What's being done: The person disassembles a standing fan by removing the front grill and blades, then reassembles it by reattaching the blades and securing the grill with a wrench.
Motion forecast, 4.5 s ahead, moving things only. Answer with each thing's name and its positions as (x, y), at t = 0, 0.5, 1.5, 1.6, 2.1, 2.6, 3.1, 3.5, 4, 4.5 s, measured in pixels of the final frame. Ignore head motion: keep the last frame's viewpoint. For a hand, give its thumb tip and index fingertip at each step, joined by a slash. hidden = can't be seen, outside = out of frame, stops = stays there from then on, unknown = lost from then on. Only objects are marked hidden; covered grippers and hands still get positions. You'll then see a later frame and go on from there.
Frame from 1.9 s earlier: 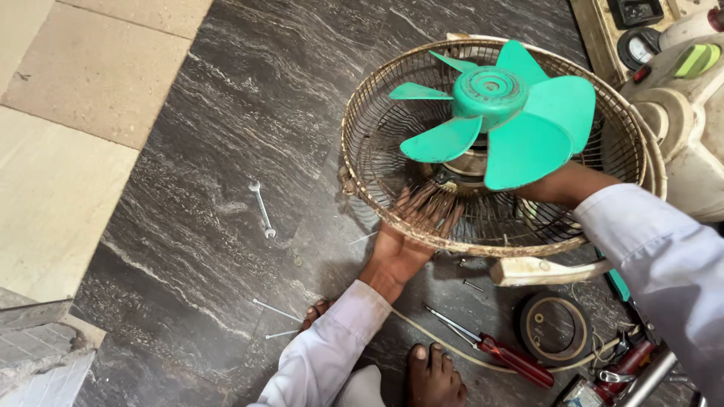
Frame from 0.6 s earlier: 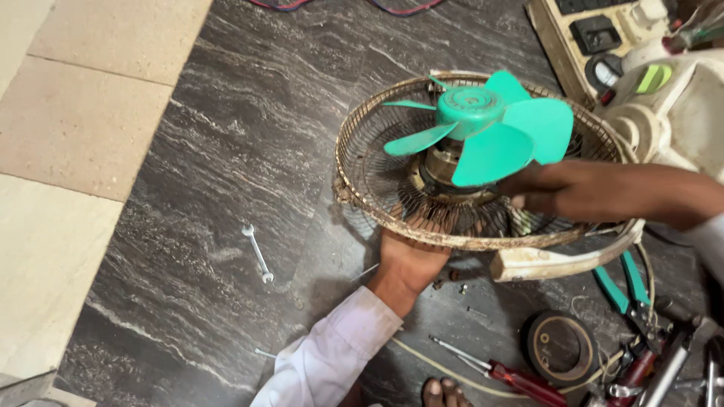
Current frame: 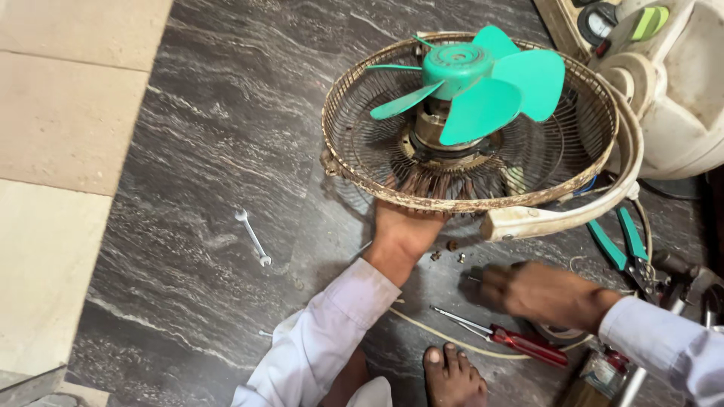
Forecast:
table fan with green blades and rusty grill: (475, 124) (478, 119) (478, 113) (477, 111) (473, 118) (465, 120) (460, 119) stops
left hand: (398, 168)/(424, 152) (401, 165)/(432, 151) (399, 160)/(431, 145) (399, 161)/(431, 148) (393, 164)/(424, 151) (381, 168)/(412, 157) (378, 167)/(407, 154) (385, 161)/(415, 141) (384, 154)/(420, 136) (385, 153)/(424, 133)
right hand: (513, 298)/(490, 283) (480, 271)/(492, 263) (450, 242)/(435, 232) (449, 245)/(441, 241) (465, 250)/(458, 236) (487, 263)/(477, 255) (531, 297)/(532, 290) (534, 313)/(531, 302) (543, 311)/(533, 305) (489, 172)/(484, 166)

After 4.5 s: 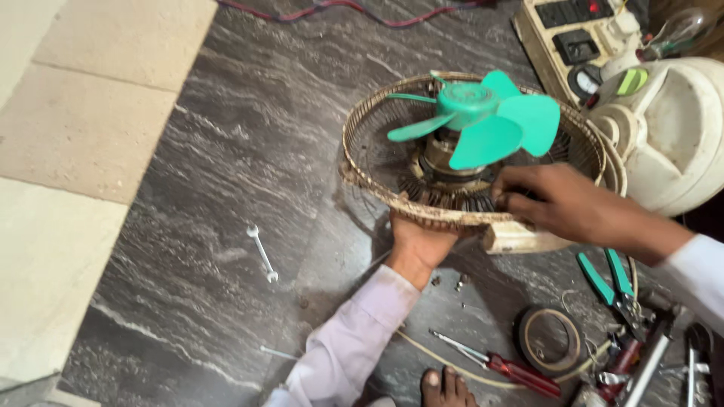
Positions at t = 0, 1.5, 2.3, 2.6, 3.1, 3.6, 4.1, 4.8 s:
table fan with green blades and rusty grill: (477, 151) (478, 146) (490, 137) (478, 142) stops
left hand: (407, 184)/(444, 167) (405, 194)/(437, 182) (459, 211)/(458, 190) (405, 187)/(431, 186) (402, 189)/(420, 188) (401, 170)/(430, 157) (402, 176)/(432, 157) (404, 181)/(421, 175)
right hand: (508, 207)/(502, 201) (447, 176)/(427, 152) (459, 160)/(438, 137) (452, 162)/(424, 138) (461, 174)/(431, 145) (457, 176)/(426, 155) (439, 174)/(421, 164) (447, 182)/(428, 170)

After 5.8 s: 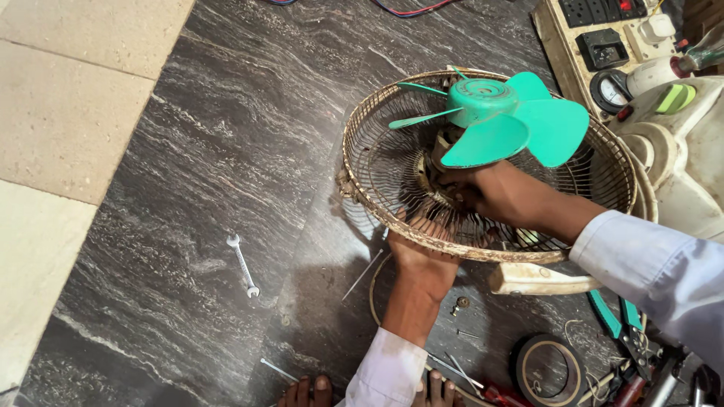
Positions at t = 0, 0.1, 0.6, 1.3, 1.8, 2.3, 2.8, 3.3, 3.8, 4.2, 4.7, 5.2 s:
table fan with green blades and rusty grill: (489, 165) (491, 165) (496, 165) (497, 163) (495, 164) (496, 165) (493, 163) (496, 191) (496, 197) (496, 200) (492, 192) (493, 192)
left hand: (399, 210)/(439, 191) (402, 208)/(441, 189) (411, 208)/(446, 197) (409, 212)/(445, 198) (413, 211)/(443, 194) (407, 204)/(445, 183) (402, 209)/(446, 186) (397, 232)/(439, 208) (401, 237)/(444, 214) (399, 238)/(446, 218) (403, 247)/(445, 235) (403, 241)/(440, 222)
right hand: (469, 201)/(444, 181) (466, 200)/(445, 182) (467, 206)/(446, 191) (474, 201)/(456, 186) (600, 284)/(585, 290) (491, 272)/(484, 268) (545, 322)/(523, 252) (554, 336)/(535, 284) (552, 343)/(541, 297) (548, 346)/(536, 302) (558, 212)/(600, 215) (453, 170)/(477, 102)

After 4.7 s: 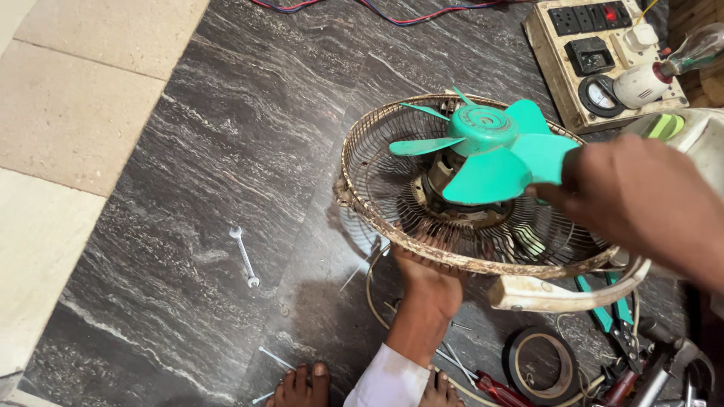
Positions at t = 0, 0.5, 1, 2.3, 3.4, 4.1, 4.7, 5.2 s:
table fan with green blades and rusty grill: (484, 187) (485, 185) (507, 197) (578, 203) (543, 104) (576, 110) (600, 115) (581, 97)
small metal screw: hidden hidden hidden hidden (339, 75) (303, 90) (345, 76) (497, 84)
left hand: (399, 239)/(439, 228) (399, 233)/(435, 216) (417, 246)/(459, 227) (300, 332)/(312, 331) (402, 121)/(405, 114) (312, 109)/(302, 75) (349, 70)/(349, 68) (482, 90)/(493, 81)
right hand: (542, 199)/(583, 203) (445, 163)/(469, 101) (496, 174)/(534, 94) (622, 220)/outside (575, 147)/(668, 120) unknown

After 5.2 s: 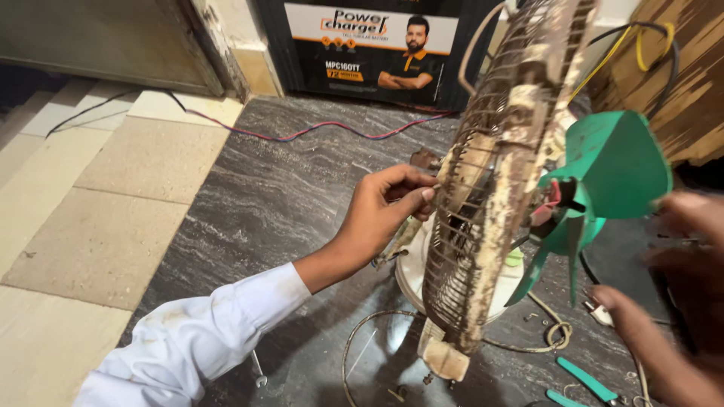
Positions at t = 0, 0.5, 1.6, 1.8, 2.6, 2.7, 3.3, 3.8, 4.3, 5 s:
table fan with green blades and rusty grill: (503, 187) (509, 183) (501, 195) (515, 187) (485, 195) (482, 193) (482, 198) (486, 204) (485, 236) (498, 197)
left hand: (430, 190)/(438, 182) (431, 180)/(437, 173) (431, 202)/(447, 180) (432, 205)/(448, 185) (424, 221)/(445, 201) (424, 224)/(447, 208) (422, 219)/(444, 202) (417, 214)/(432, 193) (412, 211)/(437, 189) (432, 208)/(449, 182)
right hand: (607, 278)/(656, 209) (458, 237)/(517, 178) (457, 201)/(475, 186) (454, 219)/(480, 196) (472, 197)/(503, 189) (473, 200)/(499, 194) (470, 204)/(489, 199) (509, 351)/(492, 333) (467, 371)/(471, 366) (512, 353)/(511, 349)

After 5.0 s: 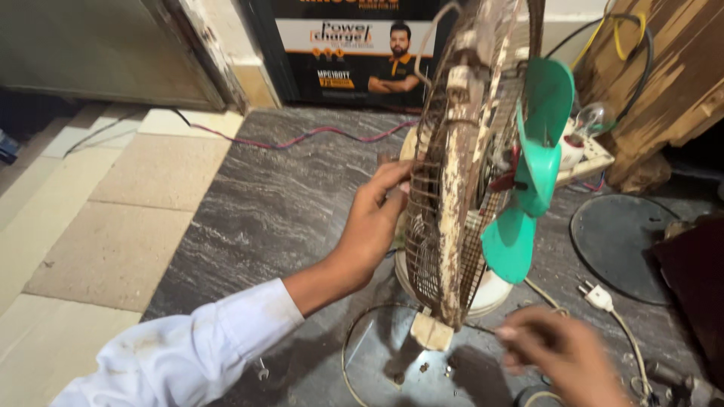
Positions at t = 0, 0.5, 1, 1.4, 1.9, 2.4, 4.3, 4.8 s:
table fan with green blades and rusty grill: (469, 175) (470, 166) (473, 165) (474, 169) (470, 174) (472, 168) (451, 195) (453, 209)
left hand: (408, 189)/(424, 165) (414, 186)/(430, 160) (415, 192)/(431, 161) (417, 192)/(431, 159) (413, 199)/(425, 164) (412, 181)/(423, 157) (412, 159)/(418, 154) (413, 174)/(418, 164)
right hand: (498, 328)/(498, 326) (467, 169)/(465, 166) (451, 151)/(452, 135) (443, 157)/(444, 141) (452, 160)/(445, 153) (441, 164)/(436, 150) (424, 154)/(437, 147) (543, 327)/(519, 313)

